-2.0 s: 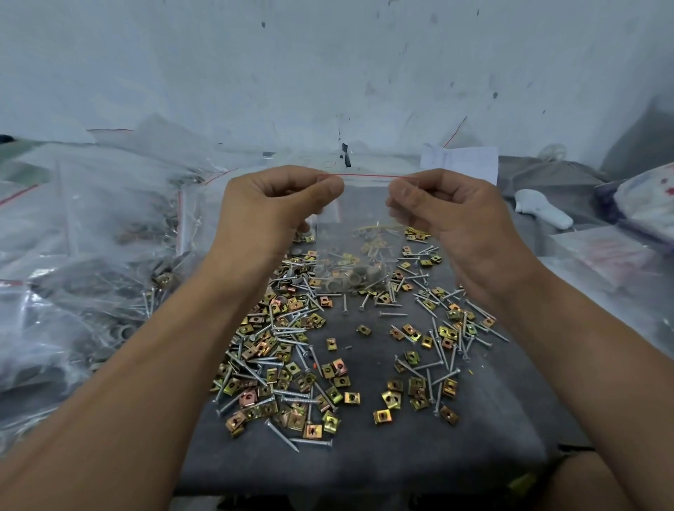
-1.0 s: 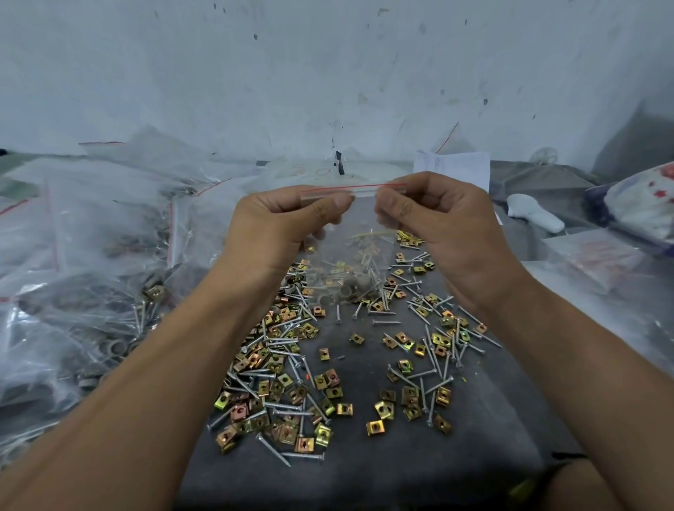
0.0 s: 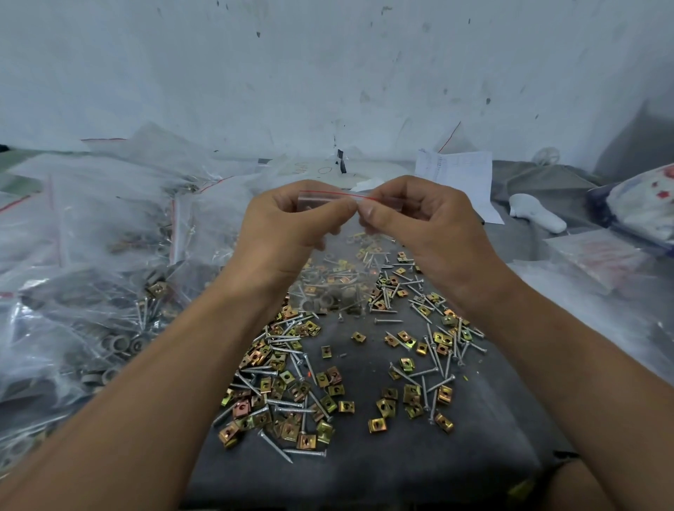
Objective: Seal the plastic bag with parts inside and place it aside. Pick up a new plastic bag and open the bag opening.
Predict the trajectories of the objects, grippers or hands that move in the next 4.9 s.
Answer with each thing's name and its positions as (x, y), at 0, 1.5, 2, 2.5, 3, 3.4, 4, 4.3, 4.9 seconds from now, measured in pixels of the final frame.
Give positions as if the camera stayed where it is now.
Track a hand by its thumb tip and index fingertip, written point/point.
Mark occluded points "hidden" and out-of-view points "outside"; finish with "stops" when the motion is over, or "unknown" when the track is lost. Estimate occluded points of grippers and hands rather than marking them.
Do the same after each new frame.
clear zip bag filled with hardware: (339, 255) (404, 196) (325, 184) hidden hidden hidden hidden hidden hidden
clear zip bag with red strip: hidden hidden hidden hidden (606, 255) (613, 211) (407, 236) (358, 234) (354, 261)
left hand: (349, 206)/(351, 207) (383, 231)/(374, 196) (300, 186)/(322, 178) (315, 228)/(341, 242) (317, 228)/(338, 244) (330, 221)/(352, 237) (390, 259)/(396, 265) (361, 229)/(353, 237) (359, 242)/(326, 240)
right hand: (366, 210)/(364, 208) (461, 156)/(449, 158) (494, 186)/(450, 216) (540, 283)/(550, 283) (588, 302)/(588, 289) (647, 185)/(637, 167) (467, 197)/(461, 184) (398, 197)/(399, 179) (369, 245)/(360, 239)

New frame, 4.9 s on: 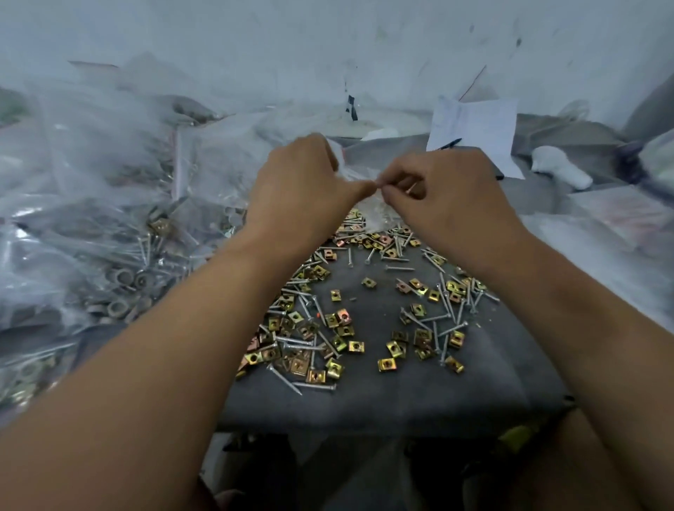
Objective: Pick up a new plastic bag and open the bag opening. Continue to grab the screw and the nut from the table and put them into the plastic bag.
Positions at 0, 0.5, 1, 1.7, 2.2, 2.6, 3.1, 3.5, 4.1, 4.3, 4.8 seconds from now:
clear zip bag with red strip: (369, 202) (383, 183) (342, 171) (348, 166) (348, 164) (346, 166) (353, 168) stops
left hand: (375, 181)/(339, 180) (362, 165)/(360, 194) (307, 147)/(315, 176) (317, 152)/(328, 176) (313, 150)/(326, 173) (312, 148)/(325, 172) (319, 153)/(330, 174) (323, 155)/(334, 177) stops
right hand: (386, 184)/(377, 178) (409, 150)/(416, 138) (407, 268)/(400, 250) (406, 270)/(410, 242) (398, 259)/(399, 252) (403, 262)/(406, 245) (409, 275)/(400, 257) (402, 271)/(399, 265) (395, 269)/(392, 259) (395, 261)/(386, 256) (394, 253)/(387, 251)

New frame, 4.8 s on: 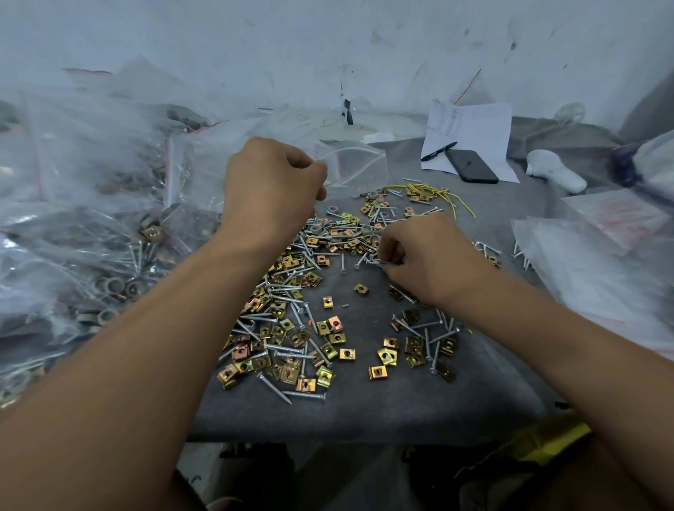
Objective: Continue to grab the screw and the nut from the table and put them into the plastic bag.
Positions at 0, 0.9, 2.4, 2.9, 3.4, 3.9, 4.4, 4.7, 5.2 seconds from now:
clear zip bag with red strip: (348, 177) (384, 186) (365, 199) (371, 200) (368, 196) (331, 178) (328, 181) (328, 179) (349, 186)
small bunch of silver screws: (377, 262) (398, 190) (432, 161) (420, 154) hidden hidden hidden hidden hidden
silver screw: hidden hidden (359, 260) (359, 260) (359, 260) (360, 260) (343, 263) (337, 267) (373, 157)
left hand: (316, 161)/(323, 184) (366, 152)/(359, 173) (340, 170)/(338, 196) (359, 163)/(365, 180) (347, 164)/(356, 182) (302, 127)/(302, 152) (301, 137)/(308, 159) (302, 139)/(311, 160) (330, 139)/(335, 160)
right hand: (387, 258)/(380, 257) (409, 209)/(400, 204) (450, 161)/(433, 164) (435, 148)/(417, 157) (444, 150)/(438, 146) (367, 259)/(353, 252) (348, 259)/(341, 258) (340, 260)/(329, 257) (383, 170)/(380, 160)

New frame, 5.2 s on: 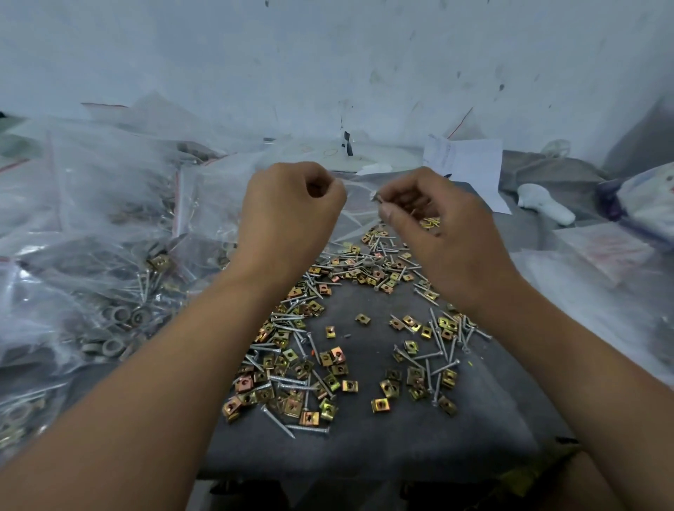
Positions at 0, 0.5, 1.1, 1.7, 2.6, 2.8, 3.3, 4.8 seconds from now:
clear zip bag with red strip: (353, 221) (367, 232) (335, 219) (334, 219) (337, 220) stops
small bunch of brass clip nuts: hidden hidden (381, 284) (390, 280) (391, 280) (396, 269) (390, 288) (386, 291)
left hand: (336, 178)/(340, 196) (360, 188)/(365, 200) (309, 180)/(321, 196) (309, 180)/(314, 196) (311, 183)/(319, 201) stops
right hand: (385, 208)/(383, 199) (370, 213)/(383, 194) (382, 290)/(389, 281) (398, 286)/(394, 275) (394, 277)/(389, 273) (394, 264)/(391, 267) (390, 289)/(384, 281) (391, 297)/(383, 286)

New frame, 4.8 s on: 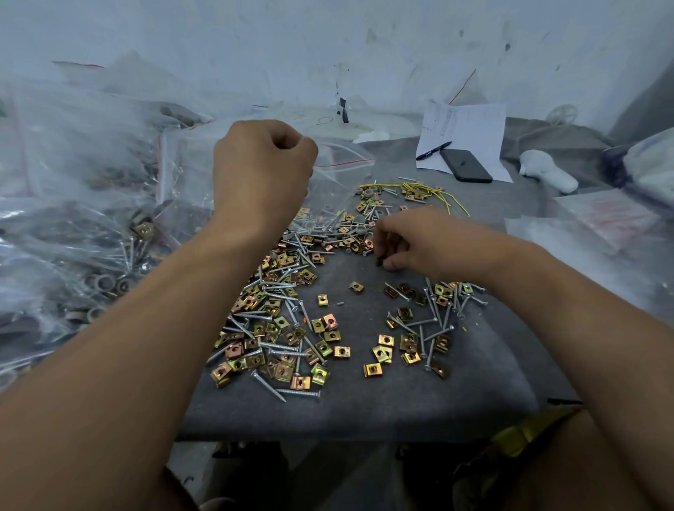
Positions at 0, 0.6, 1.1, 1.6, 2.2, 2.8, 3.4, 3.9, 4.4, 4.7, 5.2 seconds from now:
clear zip bag with red strip: (330, 186) (341, 189) (359, 190) (357, 197) (353, 197) (338, 192) (333, 193) stops
small bunch of brass clip nuts: (381, 259) (422, 153) (418, 137) (368, 158) hidden hidden hidden hidden hidden hidden hidden
small bunch of brass clip nuts: hidden hidden hidden hidden hidden (392, 293) (357, 281) (354, 287) (342, 281) (324, 297) (319, 290)
left hand: (300, 145)/(310, 164) (308, 149)/(320, 166) (338, 151)/(345, 169) (346, 151)/(351, 164) (342, 152)/(352, 165) (309, 150)/(320, 168) (303, 147)/(312, 164) (306, 149)/(312, 168) (308, 150)/(314, 168) (308, 152)/(313, 168) (303, 150)/(310, 165)
right hand: (386, 265)/(378, 254) (426, 165)/(414, 155) (424, 150)/(414, 138) (374, 170)/(371, 152) (371, 170)/(368, 161) (393, 303)/(388, 284) (356, 270)/(358, 270) (356, 290)/(340, 278) (349, 285)/(336, 273) (329, 297)/(310, 292) (321, 296)/(309, 288)

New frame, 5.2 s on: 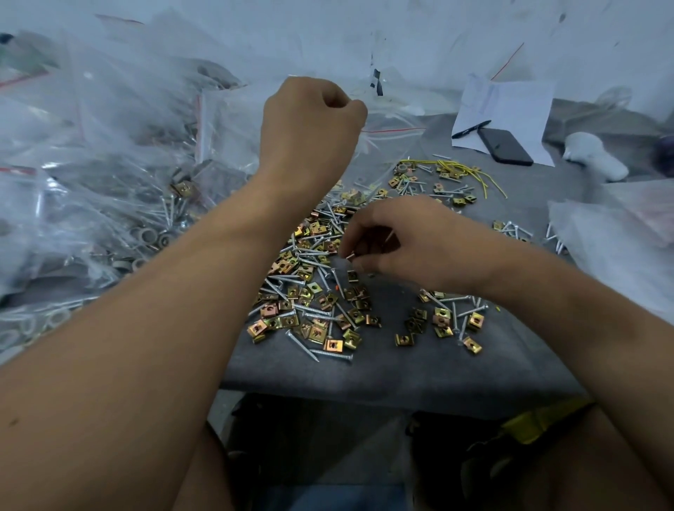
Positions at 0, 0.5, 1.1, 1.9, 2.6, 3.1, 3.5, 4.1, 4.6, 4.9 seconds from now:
clear zip bag with red strip: (374, 160) (371, 160) (373, 159) (400, 167) (357, 146) (357, 151) (398, 159) (385, 156) (346, 139) (339, 138)
small bunch of brass clip nuts: (353, 258) (348, 270) (353, 265) (414, 141) hidden hidden hidden hidden hidden hidden
left hand: (347, 112)/(352, 130) (344, 112)/(349, 130) (346, 114)/(354, 135) (401, 115)/(407, 131) (331, 89)/(341, 107) (331, 94)/(344, 112) (387, 105)/(391, 125) (370, 98)/(380, 119) (317, 83)/(332, 101) (307, 83)/(318, 103)
right hand: (354, 264)/(343, 255) (350, 271)/(345, 267) (349, 276)/(342, 264) (411, 151)/(419, 125) (406, 200)/(398, 189) (416, 190)/(408, 178) (431, 133)/(433, 105) (477, 70)/(464, 88) (418, 153)/(410, 151) (401, 159)/(402, 156)

